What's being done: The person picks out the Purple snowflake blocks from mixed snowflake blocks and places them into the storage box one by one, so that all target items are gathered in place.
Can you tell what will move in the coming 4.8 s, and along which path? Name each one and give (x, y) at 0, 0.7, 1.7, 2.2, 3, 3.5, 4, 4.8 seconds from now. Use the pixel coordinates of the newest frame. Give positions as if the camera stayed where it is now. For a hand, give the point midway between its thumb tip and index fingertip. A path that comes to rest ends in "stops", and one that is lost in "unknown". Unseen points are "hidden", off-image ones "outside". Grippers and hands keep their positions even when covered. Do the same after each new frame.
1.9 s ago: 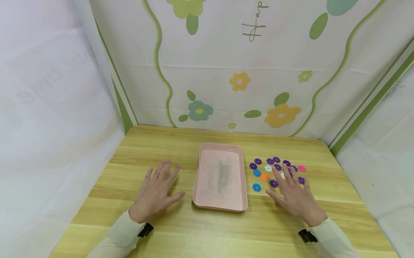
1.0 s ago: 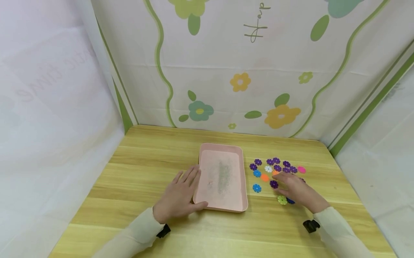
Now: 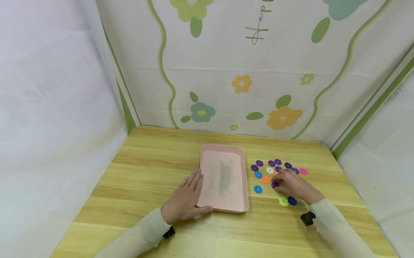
purple snowflake block: (275, 185) (273, 175) (218, 158) (208, 154) stops
right hand: (274, 188) (275, 176) (222, 158) (211, 155) (219, 157) (255, 161) (258, 168) (254, 170)

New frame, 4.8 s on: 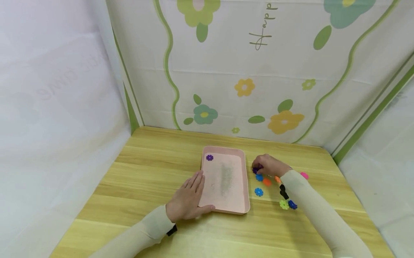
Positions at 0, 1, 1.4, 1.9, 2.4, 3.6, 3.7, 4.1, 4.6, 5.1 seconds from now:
purple snowflake block: (256, 171) (255, 165) (238, 164) (218, 165) (210, 165) stops
right hand: (255, 173) (258, 164) (241, 162) (220, 164) (213, 164) (232, 161) (239, 160) (261, 162) (262, 167) (261, 168)

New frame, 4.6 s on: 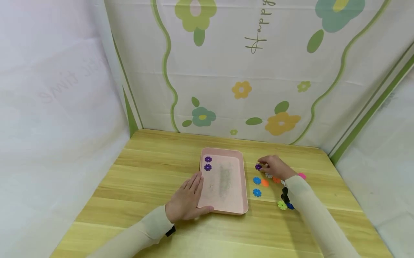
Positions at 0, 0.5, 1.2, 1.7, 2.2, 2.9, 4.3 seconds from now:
purple snowflake block: (258, 167) (259, 166) (261, 168) (248, 167) (222, 172) (207, 177) (207, 178)
right hand: (260, 167) (259, 168) (264, 168) (252, 166) (225, 171) (210, 176) (268, 171)

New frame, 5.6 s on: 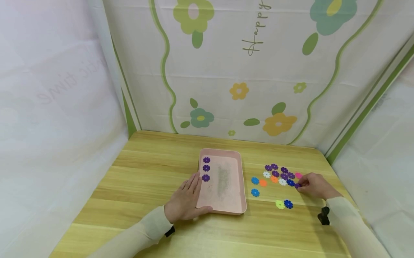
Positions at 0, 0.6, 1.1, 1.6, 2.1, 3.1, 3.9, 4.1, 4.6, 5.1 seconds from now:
purple snowflake block: (298, 186) (298, 187) (284, 181) (250, 179) (221, 183) (206, 188) stops
right hand: (301, 191) (303, 189) (289, 183) (254, 179) (224, 182) (209, 188) (227, 178) (241, 169) (273, 163) (275, 166)

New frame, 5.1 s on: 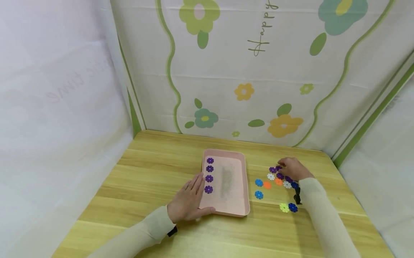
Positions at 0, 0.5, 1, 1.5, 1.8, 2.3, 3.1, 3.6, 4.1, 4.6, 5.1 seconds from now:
purple snowflake block: (279, 168) (280, 168) (281, 171) (265, 174) (252, 178) (226, 194) (209, 200) stops
right hand: (280, 168) (280, 171) (284, 171) (270, 174) (257, 179) (229, 193) (212, 200) (217, 196) (251, 171) (274, 166) (274, 169)

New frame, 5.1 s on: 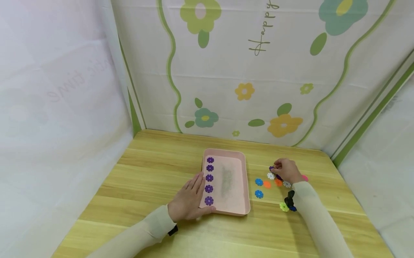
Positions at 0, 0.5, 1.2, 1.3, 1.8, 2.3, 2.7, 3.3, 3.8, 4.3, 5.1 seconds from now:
purple snowflake block: (272, 168) (272, 170) (263, 164) (259, 162) (239, 159) (235, 162) stops
right hand: (274, 169) (274, 171) (266, 163) (261, 160) (240, 157) (236, 160) (234, 161) (256, 156) (287, 166) (291, 173) (291, 174)

